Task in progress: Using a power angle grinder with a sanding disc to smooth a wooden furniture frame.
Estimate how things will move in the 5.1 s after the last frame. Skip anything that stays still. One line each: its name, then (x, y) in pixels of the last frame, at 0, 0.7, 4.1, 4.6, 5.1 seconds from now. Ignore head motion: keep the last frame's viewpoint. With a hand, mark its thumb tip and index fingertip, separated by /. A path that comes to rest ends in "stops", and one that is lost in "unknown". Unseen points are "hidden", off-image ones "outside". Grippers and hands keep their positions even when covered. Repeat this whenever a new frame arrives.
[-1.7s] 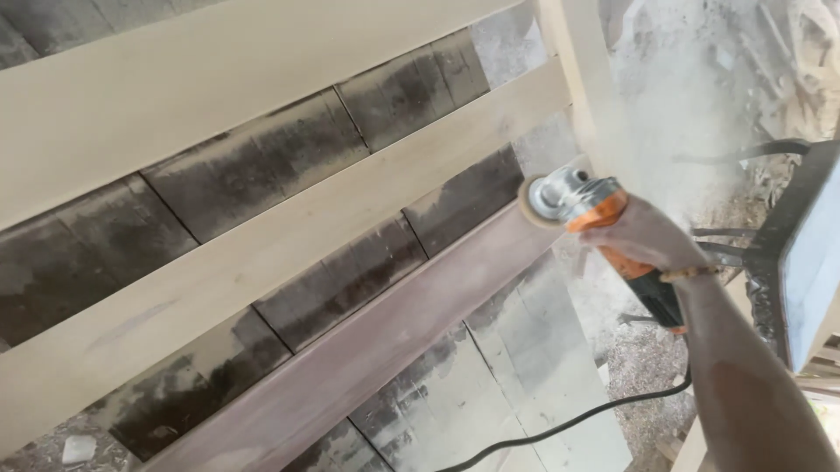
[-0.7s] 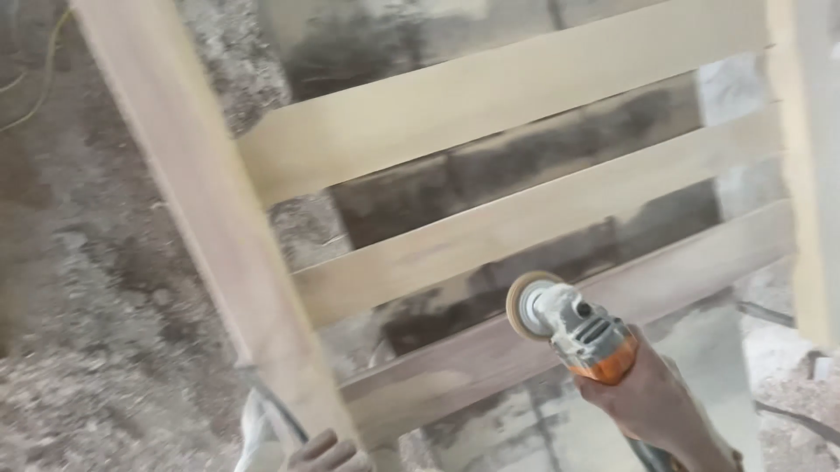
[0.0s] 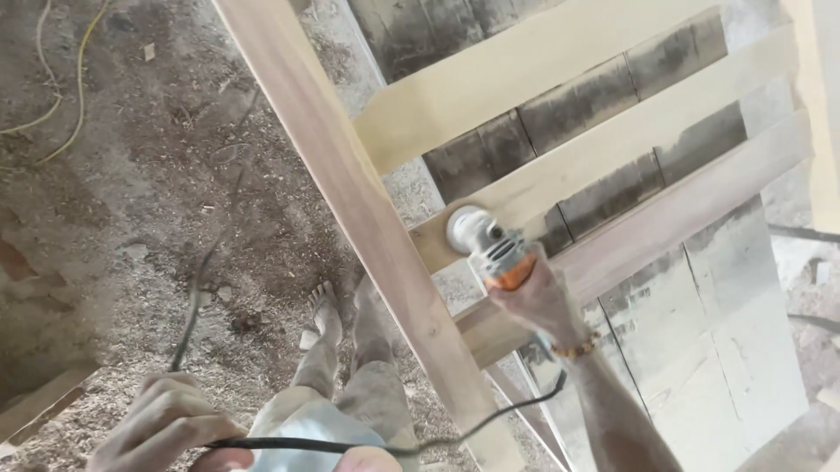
orange and silver angle grinder: (507, 265) (535, 243) (755, 127) (726, 151) (502, 271)
black power cord: (308, 444) (356, 390) hidden hidden (578, 351)
left hand: (248, 446)/(234, 434) (308, 393)/(290, 363) unknown
right hand: (494, 287)/(515, 254) (508, 269)/(534, 238) (728, 142)/(743, 108) (692, 174)/(709, 142) (499, 288)/(522, 263)

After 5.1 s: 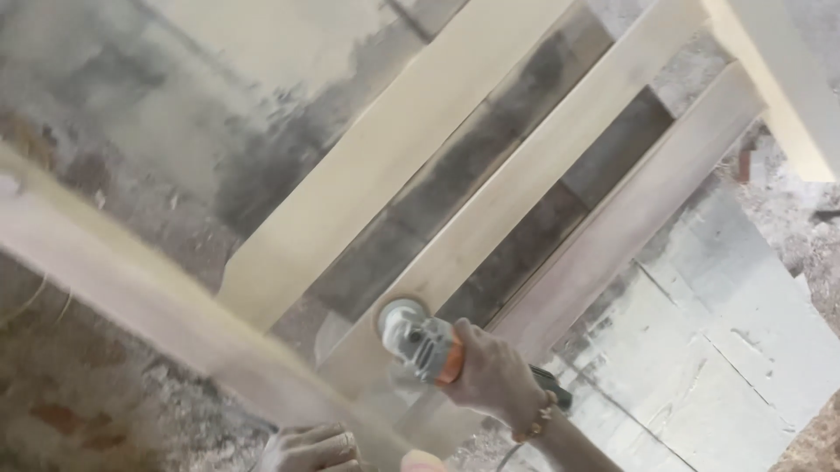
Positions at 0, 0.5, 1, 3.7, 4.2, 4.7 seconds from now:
orange and silver angle grinder: (438, 354) (440, 349) (401, 378) (571, 121) (404, 260) (377, 247)
black power cord: (508, 455) outside outside hidden hidden (354, 355)
left hand: (356, 463)/(348, 465) outside outside unknown
right hand: (439, 374)/(458, 337) (434, 367)/(454, 325) (398, 408)/(420, 373) (555, 151)/(575, 112) (412, 272)/(421, 229) (373, 274)/(392, 234)

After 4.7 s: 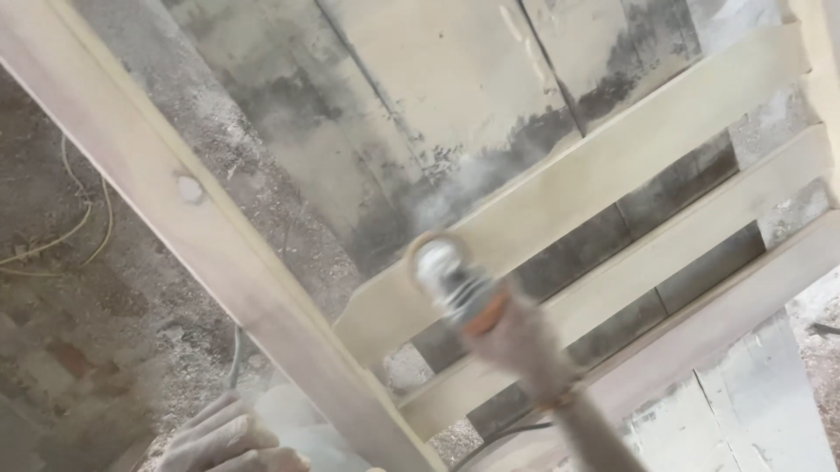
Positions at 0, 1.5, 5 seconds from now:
orange and silver angle grinder: (472, 302) (487, 327) (728, 159)
black power cord: (496, 439) outside hidden
left hand: outside/(296, 465) outside unknown
right hand: (465, 327)/(488, 292) (473, 352)/(503, 323) (696, 190)/(713, 142)

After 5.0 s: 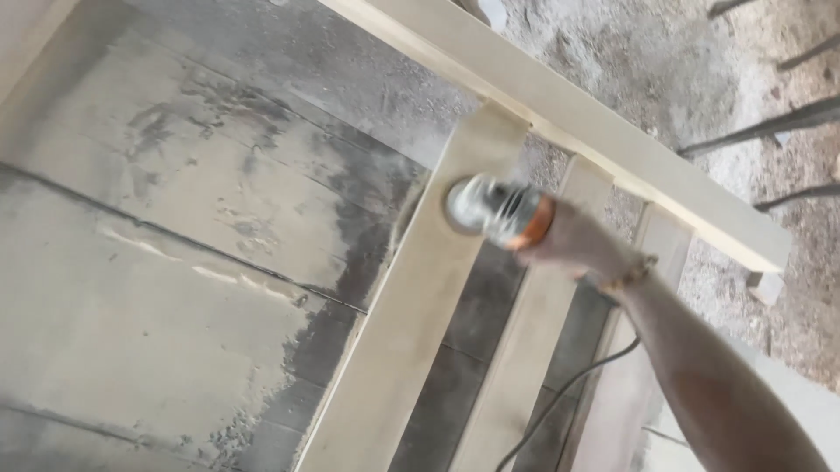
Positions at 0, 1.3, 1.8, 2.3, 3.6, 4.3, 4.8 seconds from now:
orange and silver angle grinder: (522, 219) (420, 437) (449, 418) (501, 329) outside outside outside
right hand: (514, 263)/(502, 208) (428, 464)/(434, 410) (454, 444)/(459, 393) (486, 377)/(490, 324) outside outside outside

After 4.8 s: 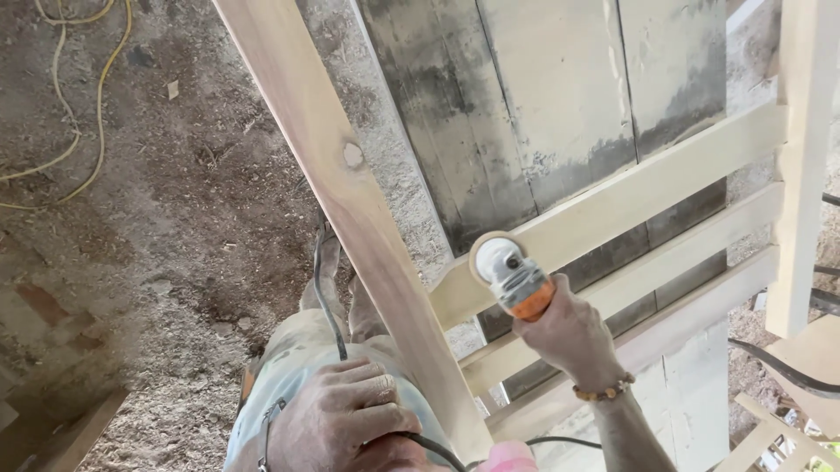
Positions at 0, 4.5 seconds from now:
orange and silver angle grinder: (525, 291) (545, 193)
black power cord: (423, 442) (260, 152)
left hand: (416, 453)/(403, 431) (282, 211)/(257, 219)
right hand: (519, 321)/(547, 295) (525, 211)/(559, 187)

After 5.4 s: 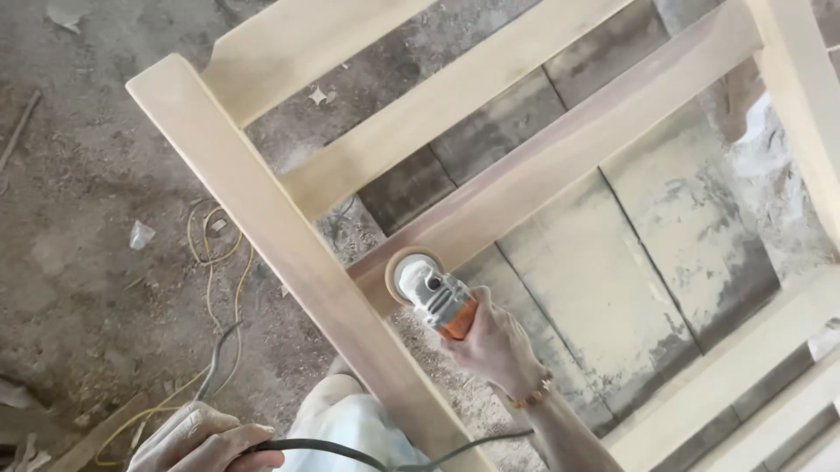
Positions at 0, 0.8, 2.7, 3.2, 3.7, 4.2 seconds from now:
orange and silver angle grinder: (449, 308) (421, 286) (775, 38) (679, 127) (485, 170) (366, 191)
black power cord: (322, 447) (264, 366) hidden hidden (459, 233) (181, 246)
left hand: (283, 449)/(264, 425) (239, 374)/(223, 344) unknown
right hand: (447, 339)/(469, 299) (417, 315)/(443, 276) (752, 68)/(763, 56) (673, 152)/(689, 116) (473, 194)/(501, 159) (360, 213)/(393, 182)

